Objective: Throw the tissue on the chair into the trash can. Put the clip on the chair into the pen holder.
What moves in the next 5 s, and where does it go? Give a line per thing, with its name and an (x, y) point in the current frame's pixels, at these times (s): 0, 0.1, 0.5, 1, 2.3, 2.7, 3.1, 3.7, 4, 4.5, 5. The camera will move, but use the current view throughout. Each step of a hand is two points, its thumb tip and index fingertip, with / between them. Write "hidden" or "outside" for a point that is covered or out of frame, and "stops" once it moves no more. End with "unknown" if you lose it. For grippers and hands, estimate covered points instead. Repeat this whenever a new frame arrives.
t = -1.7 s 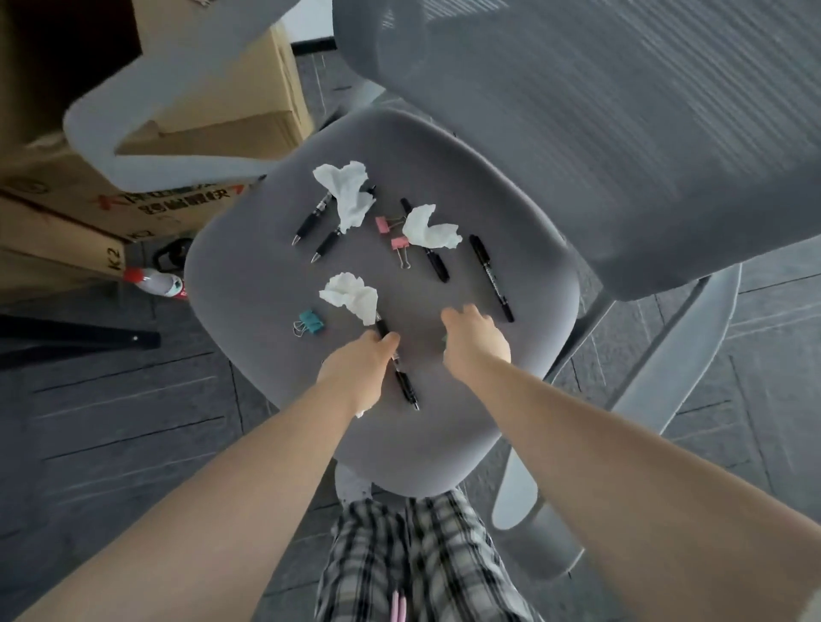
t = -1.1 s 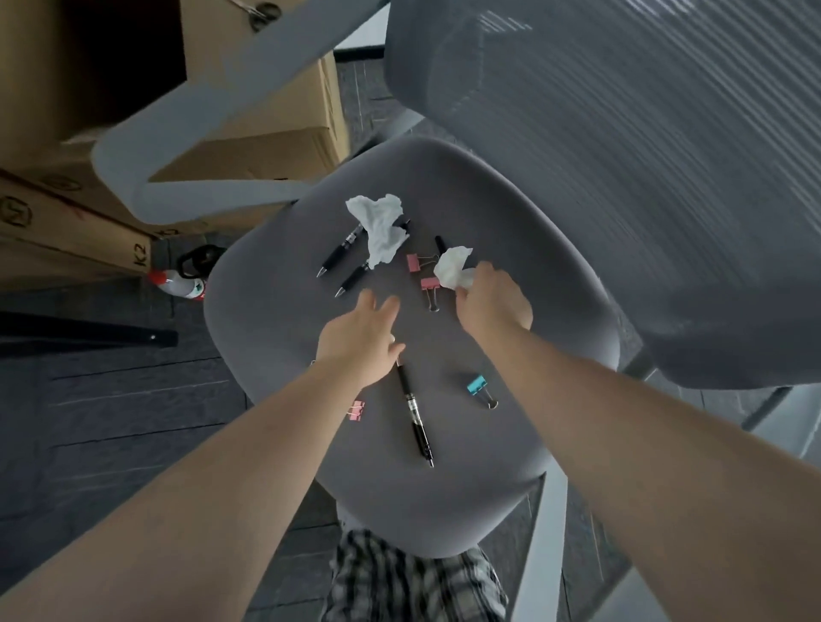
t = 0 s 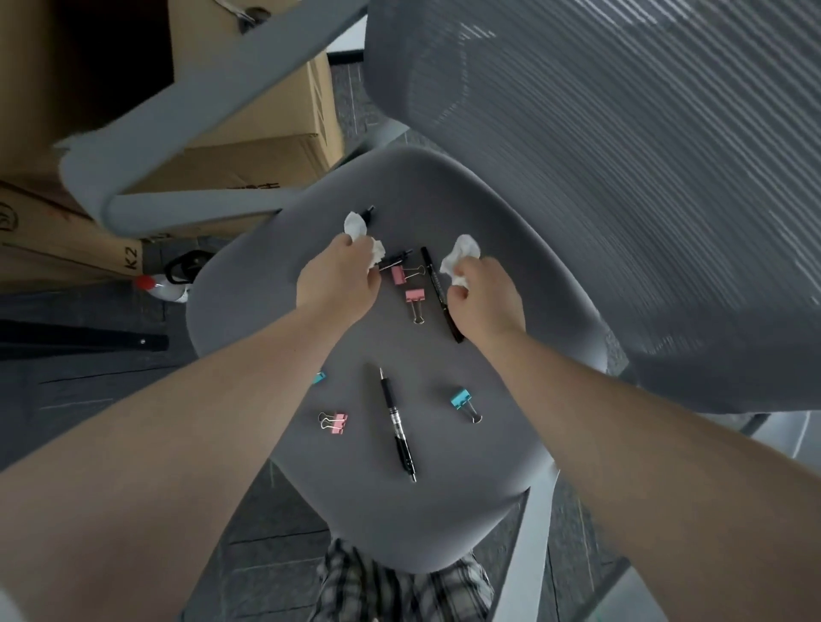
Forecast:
crumpled white tissue: hidden (331, 344) (250, 443) outside outside outside hidden hidden hidden hidden hidden
crumpled white tissue: (459, 257) (448, 258) (334, 297) outside outside outside outside hidden hidden hidden hidden
crumpled white tissue: (362, 237) (350, 241) (247, 342) outside outside outside outside hidden hidden hidden hidden
left hand: (366, 261)/(360, 237) (356, 266)/(348, 248) (264, 370)/(245, 367) outside outside outside outside outside outside outside outside
right hand: (463, 284)/(458, 266) (454, 277)/(453, 272) (346, 322)/(344, 313) outside outside outside outside outside outside outside outside

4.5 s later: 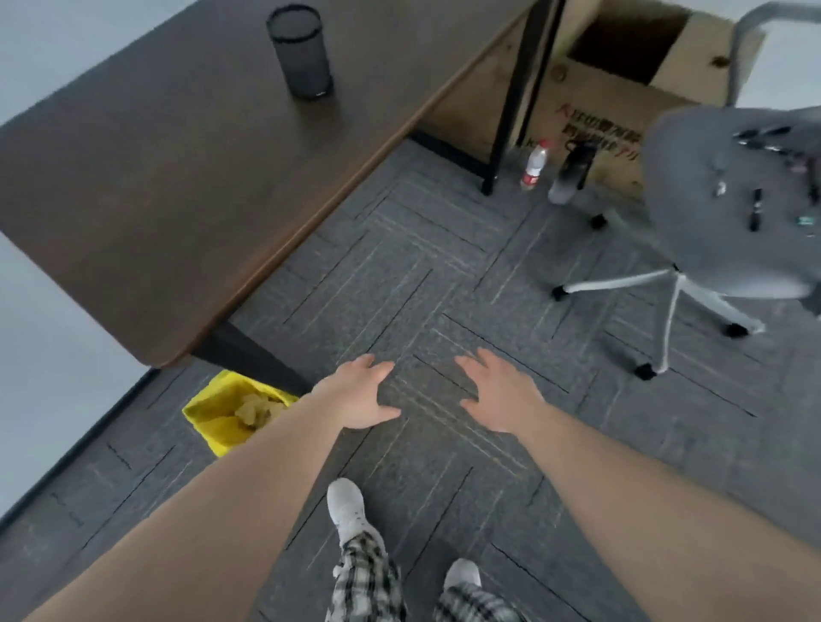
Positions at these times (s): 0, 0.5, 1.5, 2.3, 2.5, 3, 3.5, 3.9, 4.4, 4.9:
left hand: (403, 408)/(393, 356) (614, 265)/(624, 215) (757, 155)/(770, 124) (730, 186)/(731, 177) (722, 185)/(727, 186) (731, 156)/(738, 154) (725, 141)/(728, 141) (732, 136)/(729, 136) (727, 139)/(718, 145) (737, 138)/(726, 142)
right hand: (460, 397)/(459, 351) (681, 288)/(695, 243) outside (796, 220)/(793, 217) (794, 208)/(787, 207) (814, 155)/outside (782, 160)/(794, 165) (786, 166)/(789, 167) (774, 189)/(776, 190) (789, 175)/(785, 179)

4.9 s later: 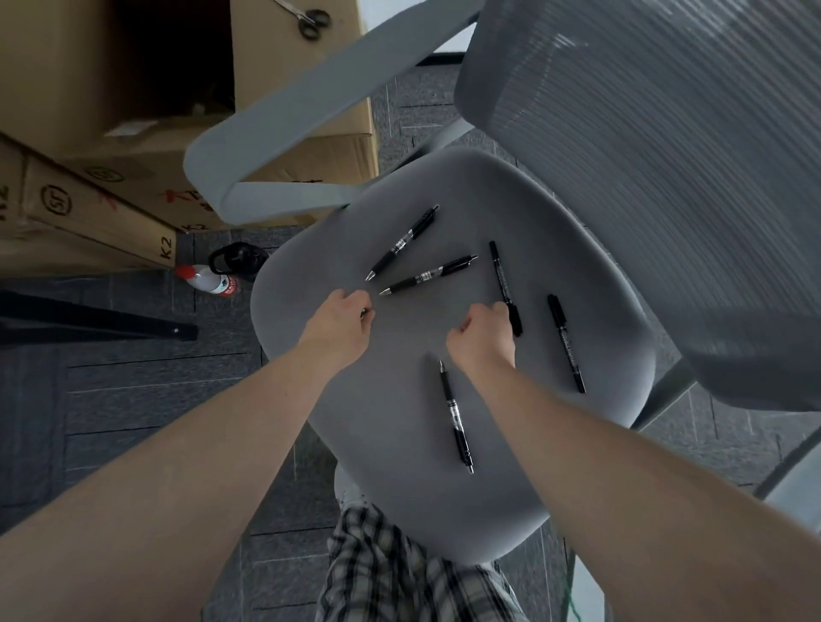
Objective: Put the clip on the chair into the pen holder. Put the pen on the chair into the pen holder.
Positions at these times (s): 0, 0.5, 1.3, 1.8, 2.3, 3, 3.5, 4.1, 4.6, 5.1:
teal binder clip: hidden (255, 329) hidden hidden hidden outside hidden hidden hidden hidden
left hand: (368, 309)/(362, 312) (261, 326)/(262, 328) outside unknown
right hand: (465, 330)/(464, 333) (378, 314)/(380, 320) unknown

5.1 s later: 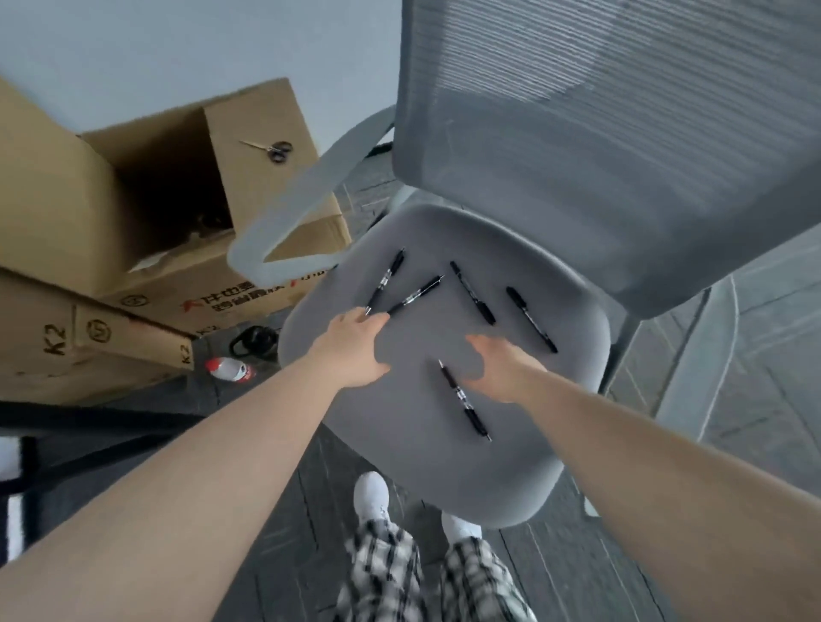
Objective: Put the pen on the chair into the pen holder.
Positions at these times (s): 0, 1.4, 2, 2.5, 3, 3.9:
black click pen: (385, 281) (408, 270) (409, 266) (379, 281) (248, 341) outside
black click pen: (414, 296) (415, 271) (412, 271) (381, 289) (254, 353) outside
black click pen: (464, 400) (512, 317) (479, 274) hidden hidden hidden
black capped pen: (472, 292) (472, 292) (465, 280) (441, 301) (349, 312) outside
black capped pen: (531, 319) (527, 314) (476, 279) hidden hidden hidden
left hand: (391, 366)/(384, 311) (409, 293)/(398, 269) (406, 282)/(400, 282) (376, 303)/(367, 304) (252, 368)/(243, 376) outside
right hand: (464, 382)/(469, 335) (511, 329)/(522, 304) (465, 291)/(484, 290) (459, 318)/(459, 307) (376, 322)/(369, 321) outside

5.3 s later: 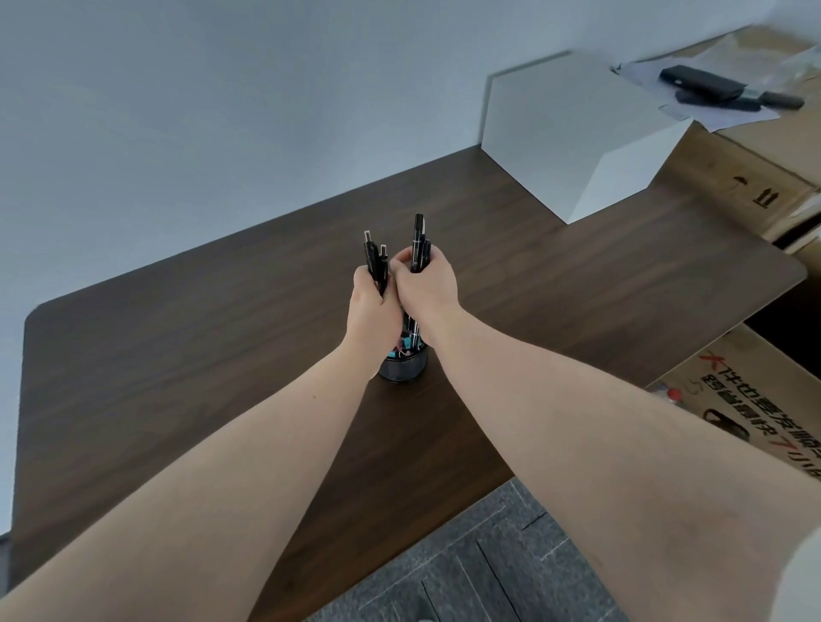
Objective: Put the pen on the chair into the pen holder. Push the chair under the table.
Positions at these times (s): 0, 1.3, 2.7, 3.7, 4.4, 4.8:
left hand: (392, 271)/(389, 279) (583, 300)/(548, 244) outside outside outside outside
right hand: (397, 263)/(397, 260) (593, 325)/(611, 289) outside outside outside outside

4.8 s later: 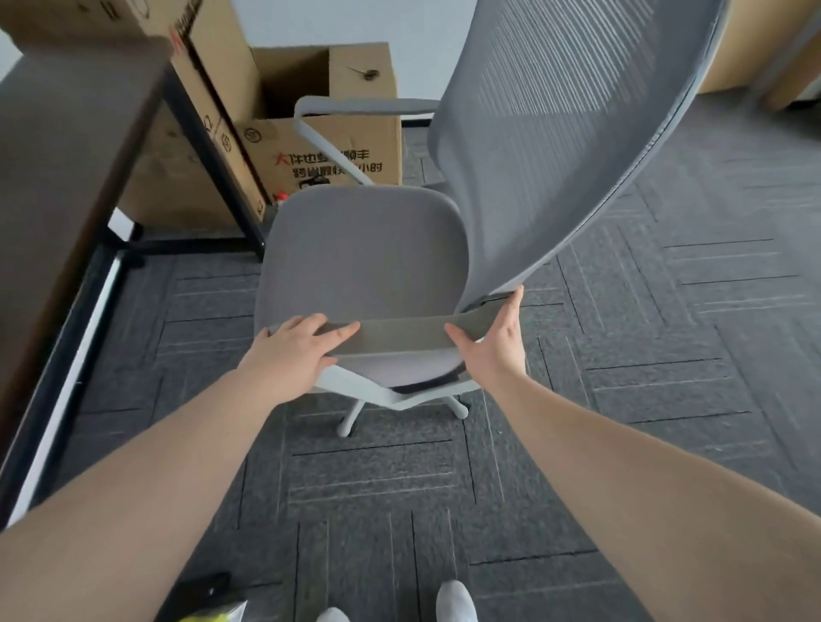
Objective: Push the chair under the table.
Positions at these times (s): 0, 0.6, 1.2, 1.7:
gray mesh office chair: (430, 263) (345, 272) (197, 286) (194, 289)
left hand: (335, 352)/(355, 316) (249, 372)/(273, 334) (93, 394)/(132, 353) (97, 399)/(125, 351)
right hand: (451, 322)/(524, 284) (368, 341)/(447, 303) (229, 362)/(310, 314) (232, 367)/(309, 314)

